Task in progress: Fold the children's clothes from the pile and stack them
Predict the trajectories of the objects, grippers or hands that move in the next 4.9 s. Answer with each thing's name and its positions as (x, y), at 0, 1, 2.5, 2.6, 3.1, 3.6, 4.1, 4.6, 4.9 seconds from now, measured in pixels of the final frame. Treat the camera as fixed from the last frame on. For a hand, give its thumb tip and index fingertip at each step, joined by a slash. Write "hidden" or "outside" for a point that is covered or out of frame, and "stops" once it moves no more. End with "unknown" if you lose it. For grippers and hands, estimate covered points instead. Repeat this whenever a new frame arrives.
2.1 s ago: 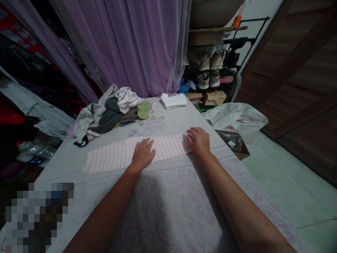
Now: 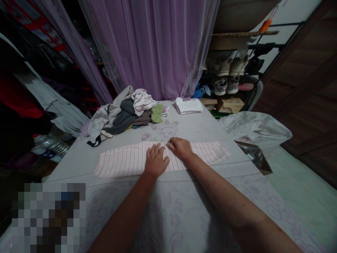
left hand: (165, 157)/(165, 148) (160, 156)/(163, 151) (160, 156)/(163, 153) (161, 156)/(163, 150) (164, 155)/(161, 145) (155, 154)/(150, 144) (124, 163)/(124, 153) (133, 159)/(129, 150) (132, 154)/(126, 147)
right hand: (168, 144)/(170, 143) (170, 144)/(166, 144) (163, 139)/(163, 141) (166, 137)/(166, 139) (181, 156)/(180, 146) (205, 156)/(205, 146) stops

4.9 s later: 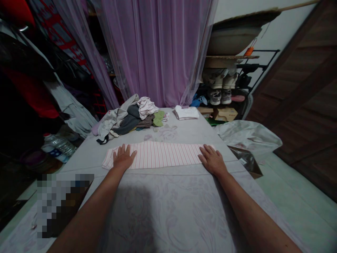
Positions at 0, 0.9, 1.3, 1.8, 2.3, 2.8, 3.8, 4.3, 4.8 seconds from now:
pink striped children's pants: (157, 155) (159, 153) (158, 152) (153, 153) (147, 154) (144, 155) stops
left hand: (136, 152)/(130, 146) (164, 160)/(162, 150) (164, 160)/(161, 150) unknown
right hand: (201, 155)/(199, 148) (211, 154)/(214, 150) (200, 154)/(200, 151) (193, 156)/(191, 154) (163, 154)/(163, 153) (179, 156)/(177, 156) (186, 157)/(184, 152) stops

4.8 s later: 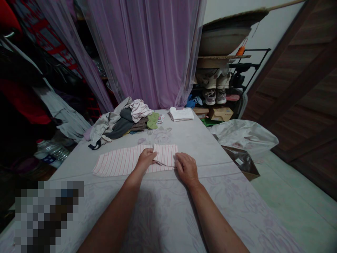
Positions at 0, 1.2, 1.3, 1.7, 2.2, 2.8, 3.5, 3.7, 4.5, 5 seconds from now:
pink striped children's pants: (137, 158) (136, 158) (136, 159) (135, 159) (135, 158) (136, 158) (153, 158) (153, 159) (152, 159) (161, 157)
left hand: (157, 152)/(154, 152) (145, 152)/(143, 155) (145, 153)/(143, 156) (143, 152)/(143, 154) (143, 153)/(143, 155) (146, 151)/(144, 154) (112, 156)/(112, 153) (107, 159)/(101, 156) (106, 156)/(103, 162) (145, 145)/(142, 143)
right hand: (178, 161)/(175, 155) (178, 161)/(174, 159) (178, 161)/(174, 160) (175, 162)/(175, 154) (171, 162)/(174, 152) (149, 167)/(150, 154) (203, 150)/(202, 152) (207, 152)/(209, 151) (153, 173)/(154, 160) (163, 160)/(160, 156)

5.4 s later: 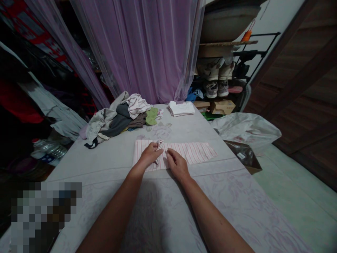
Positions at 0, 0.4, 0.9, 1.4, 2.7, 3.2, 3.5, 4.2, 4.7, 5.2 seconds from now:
pink striped children's pants: (170, 154) (169, 154) (168, 154) (168, 154) (150, 158) (155, 156) (146, 157) (137, 157) (135, 158) (133, 159)
left hand: (163, 150)/(159, 147) (151, 147)/(150, 141) (152, 153)/(144, 143) (158, 158)/(153, 148) (95, 159)/(97, 155) (152, 163)/(152, 152) (173, 171)/(172, 158) (152, 154)/(149, 147) (143, 156)/(138, 146) (146, 157)/(146, 147)
right hand: (168, 155)/(166, 149) (163, 155)/(170, 144) (164, 157)/(166, 152) (164, 156)/(166, 151) (210, 153)/(216, 149) (205, 149)/(208, 151) (185, 144)/(185, 143) (151, 161)/(152, 160) (163, 159)/(163, 151) (156, 161)/(157, 152)

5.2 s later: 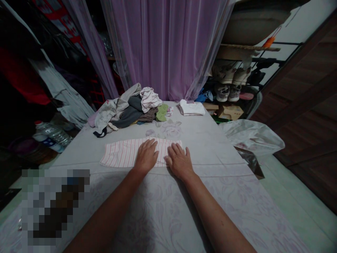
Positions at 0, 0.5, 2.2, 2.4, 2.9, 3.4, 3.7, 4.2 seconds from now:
pink striped children's pants: (143, 153) (143, 152) hidden (155, 152) (163, 151) (166, 151) (166, 151) (164, 153)
left hand: (156, 152)/(156, 142) (164, 157)/(159, 143) unknown
right hand: (166, 157)/(167, 148) (169, 154)/(173, 144) (172, 156)/(172, 151) (174, 156)/(172, 152) (187, 149)/(181, 146) (180, 151)/(183, 140) (181, 149)/(181, 139) (164, 153)/(167, 144)

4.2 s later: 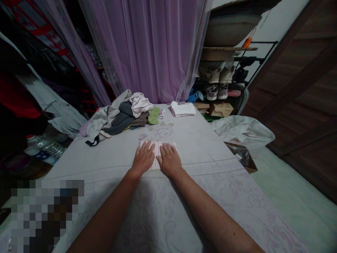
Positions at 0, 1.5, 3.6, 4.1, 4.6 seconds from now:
pink striped children's pants: (157, 155) (161, 159) (159, 159) (170, 144) (179, 139)
left hand: (153, 153)/(154, 144) (136, 163)/(140, 165) (150, 159)/(147, 157) (157, 148)/(153, 138) (143, 147)/(142, 142)
right hand: (157, 156)/(160, 146) (193, 163)/(185, 156) (173, 159)/(176, 157) (183, 145)/(183, 141) (191, 134)/(192, 132)

